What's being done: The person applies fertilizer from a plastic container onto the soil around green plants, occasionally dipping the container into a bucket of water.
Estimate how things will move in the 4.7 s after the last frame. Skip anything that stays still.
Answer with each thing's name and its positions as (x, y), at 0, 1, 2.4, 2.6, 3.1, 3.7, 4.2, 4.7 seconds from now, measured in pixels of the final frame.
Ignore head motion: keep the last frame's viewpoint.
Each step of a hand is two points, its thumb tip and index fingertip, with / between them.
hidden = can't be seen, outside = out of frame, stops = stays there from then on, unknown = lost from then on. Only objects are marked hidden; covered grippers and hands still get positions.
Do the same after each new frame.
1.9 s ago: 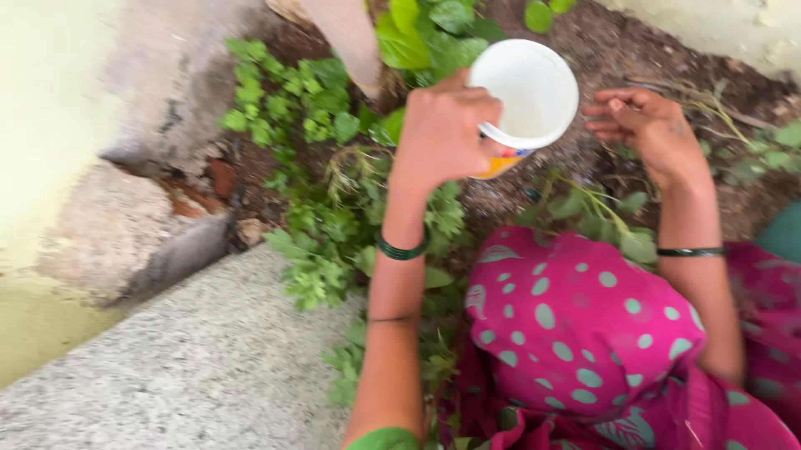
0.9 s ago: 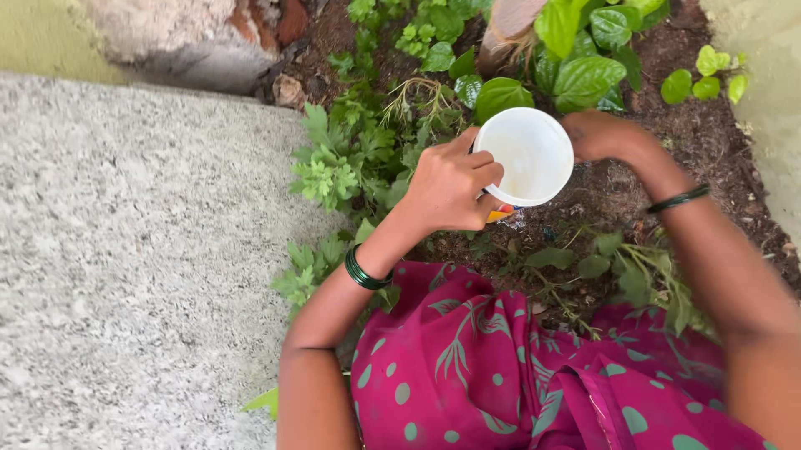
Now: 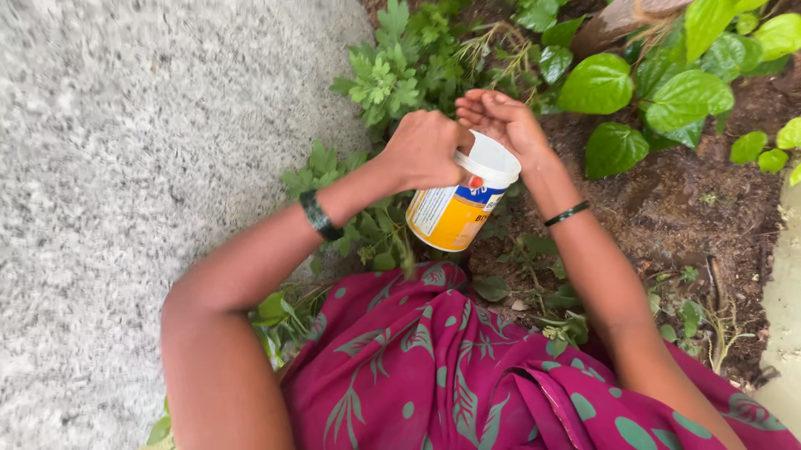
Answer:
white plastic tub with yellow and blue label: (461, 194) hidden hidden (461, 69) (501, 134) (518, 133) (508, 178) (512, 137)
right hand: (490, 97)/(474, 97) (532, 58)/(513, 51) (561, 33)/(545, 20) (579, 28)/(559, 15) (560, 47)/(509, 52) (576, 46)/(544, 41) (541, 79)/(520, 81) (529, 75)/(506, 72)

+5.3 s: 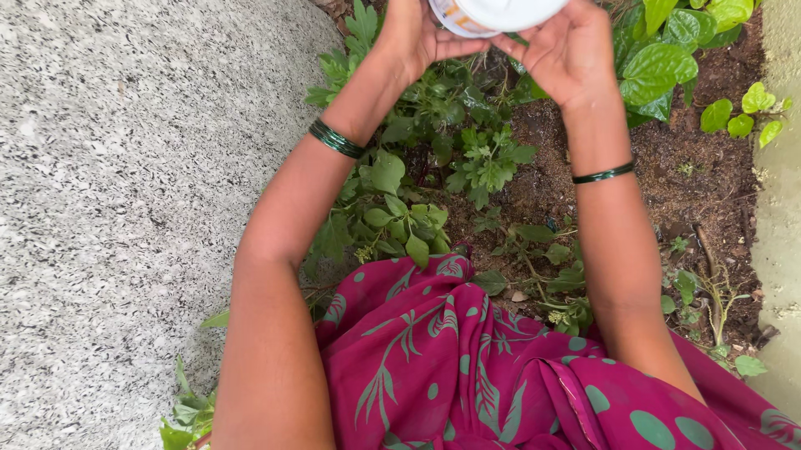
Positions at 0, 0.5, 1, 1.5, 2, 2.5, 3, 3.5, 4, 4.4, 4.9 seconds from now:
white plastic tub with yellow and blue label: (494, 10) (496, 11) (498, 12) (500, 14) (545, 42) (651, 140) (688, 215) outside outside outside outside
right hand: outside outside (605, 5)/outside (610, 9)/outside (606, 39)/(586, 12) (721, 131)/(700, 109) outside/(798, 185) outside outside outside outside

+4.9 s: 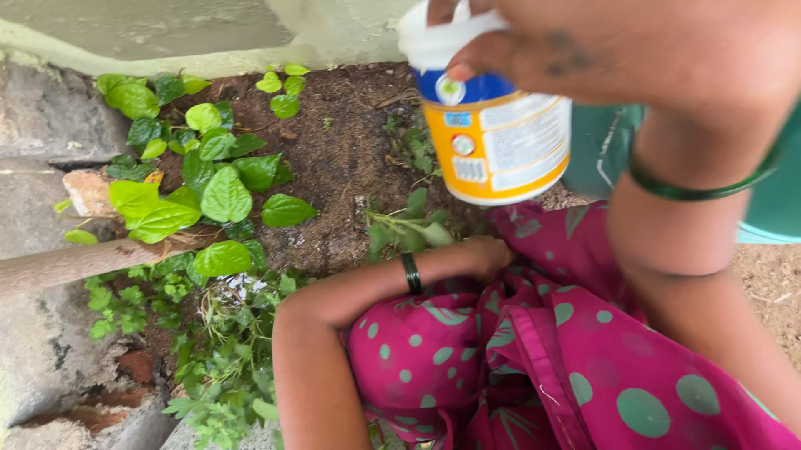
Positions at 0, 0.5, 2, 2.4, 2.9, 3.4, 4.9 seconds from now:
white plastic tub with yellow and blue label: (491, 106) hidden (604, 133) (570, 176) (609, 157) (572, 137) (306, 168)
left hand: (492, 274)/(501, 262) (510, 280)/(510, 268) (636, 75)/outside (617, 73)/(645, 1) (600, 80)/outside (600, 69)/outside (333, 188)/(315, 169)

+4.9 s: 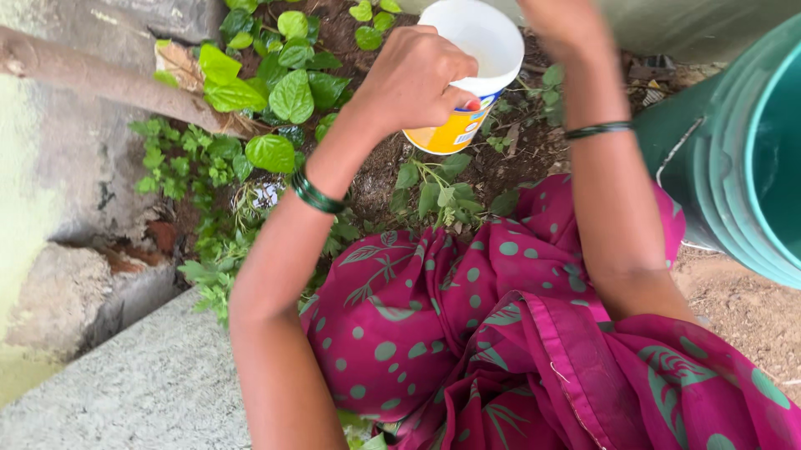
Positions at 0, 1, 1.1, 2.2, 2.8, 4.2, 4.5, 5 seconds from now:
white plastic tub with yellow and blue label: (459, 79) (426, 158) (426, 155) (420, 136) (423, 130) (417, 141) stops
left hand: (475, 105)/(466, 83) (442, 170)/(443, 154) (442, 166)/(443, 151) (442, 136)/(440, 122) (441, 130)/(441, 118) (438, 133)/(438, 122) (440, 139)/(439, 124) (443, 141)/(433, 125)
right hand: outside/(484, 11) (455, 106)/(452, 123) (457, 99)/(453, 117) (453, 99)/(447, 98) (457, 92)/(451, 91) (454, 100)/(445, 100) stops

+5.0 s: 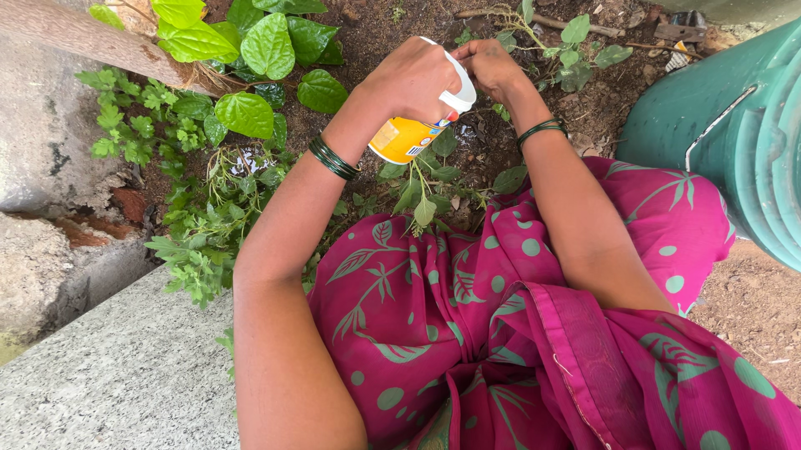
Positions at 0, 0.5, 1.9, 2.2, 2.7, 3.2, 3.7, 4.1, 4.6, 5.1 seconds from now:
white plastic tub with yellow and blue label: (419, 112) (419, 104) (419, 106) (419, 111) (421, 116) (422, 97) (409, 106) (413, 110) (393, 94) (368, 152)
left hand: (451, 118)/(440, 99) (442, 108)/(443, 91) (444, 108)/(438, 92) (441, 100)/(442, 90) (457, 106)/(452, 87) (451, 99)/(446, 83) (443, 97)/(442, 75) (454, 96)/(445, 77) (424, 93)/(410, 75) (397, 142)/(393, 124)
right hand: (461, 63)/(450, 58) (465, 51)/(457, 45) (460, 52)/(452, 50) (460, 56)/(452, 50) (460, 49)/(452, 48) (466, 39)/(459, 32) (487, 30)/(481, 16) (455, 48)/(445, 38) (445, 32)/(435, 24) (398, 90)/(389, 91)

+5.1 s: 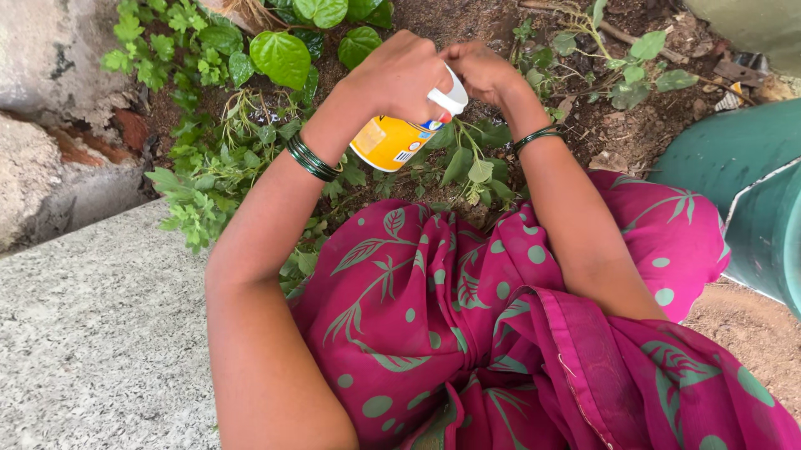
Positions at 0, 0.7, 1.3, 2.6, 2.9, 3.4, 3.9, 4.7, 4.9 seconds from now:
white plastic tub with yellow and blue label: (407, 122) (398, 137) (403, 129) (396, 147) (397, 148) (401, 141) (394, 134) (395, 125) (398, 108)
left hand: (439, 118)/(439, 97) (427, 134)/(425, 118) (429, 137)/(424, 118) (436, 140)/(440, 118) (437, 139)/(436, 116) (436, 135)/(433, 116) (434, 126)/(429, 107) (434, 109)/(431, 87) (425, 108)/(419, 84)
right hand: (441, 65)/(431, 64) (440, 97)/(432, 96) (450, 84)/(435, 81) (441, 100)/(435, 100) (441, 104)/(441, 100) (443, 94)/(434, 91) (439, 63)/(435, 66) (431, 71)/(421, 65) (437, 46)/(428, 40)

